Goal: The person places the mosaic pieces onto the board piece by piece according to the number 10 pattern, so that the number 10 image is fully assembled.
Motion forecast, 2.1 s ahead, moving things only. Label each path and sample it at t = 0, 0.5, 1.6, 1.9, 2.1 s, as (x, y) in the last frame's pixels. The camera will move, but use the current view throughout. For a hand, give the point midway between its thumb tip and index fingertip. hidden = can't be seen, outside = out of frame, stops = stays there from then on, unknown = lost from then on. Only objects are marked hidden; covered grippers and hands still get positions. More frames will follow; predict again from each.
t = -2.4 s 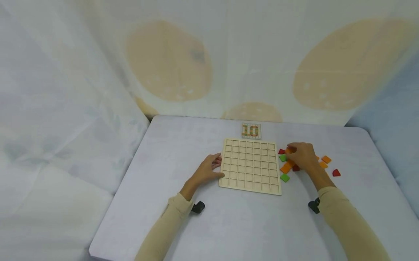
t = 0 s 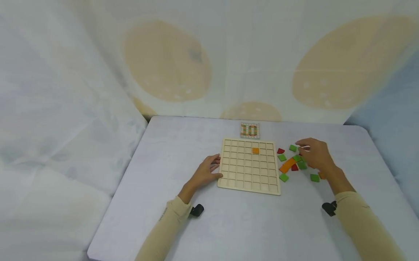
red quarter-circle tile: hidden (335, 173) (336, 175) (322, 159) hidden
right hand: (297, 147) (332, 174) (339, 173) (324, 160) (297, 151)

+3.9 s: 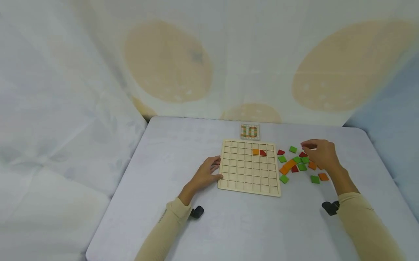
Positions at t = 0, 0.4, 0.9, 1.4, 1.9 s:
green square tile: (305, 160) (305, 160) (304, 160) (303, 160) (296, 154)
right hand: (302, 147) (315, 160) (302, 161) (303, 160) (294, 155)

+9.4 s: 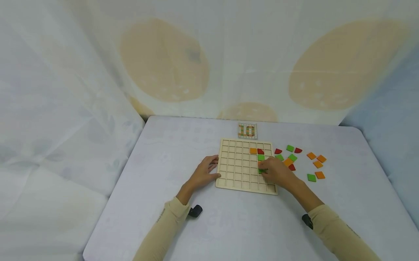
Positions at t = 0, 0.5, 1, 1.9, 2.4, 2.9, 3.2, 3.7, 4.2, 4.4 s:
orange square tile: hidden hidden hidden (320, 175) (320, 175) (320, 175) (301, 167) (256, 168) (254, 172) hidden
right hand: (260, 172) (264, 172) (305, 171) (313, 175) (319, 176) (316, 177) (297, 168) (253, 170) (253, 174) (253, 176)

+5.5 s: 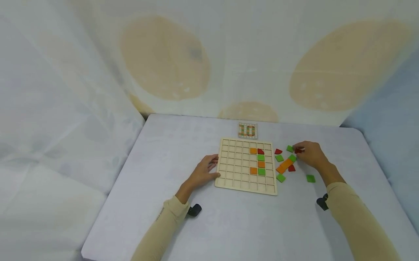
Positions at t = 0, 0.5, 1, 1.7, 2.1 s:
red quarter-circle tile: (298, 151) (299, 152) (299, 152) (298, 152) (286, 151)
right hand: (295, 151) (296, 153) (298, 156) (297, 155) (284, 155)

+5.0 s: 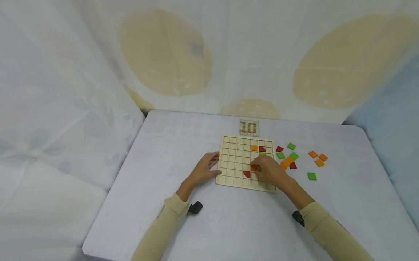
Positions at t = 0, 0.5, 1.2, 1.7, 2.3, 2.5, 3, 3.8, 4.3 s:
right hand: (252, 169) (251, 171) (254, 173) (258, 174) (293, 168) (293, 169) (293, 170) (294, 168) (291, 165)

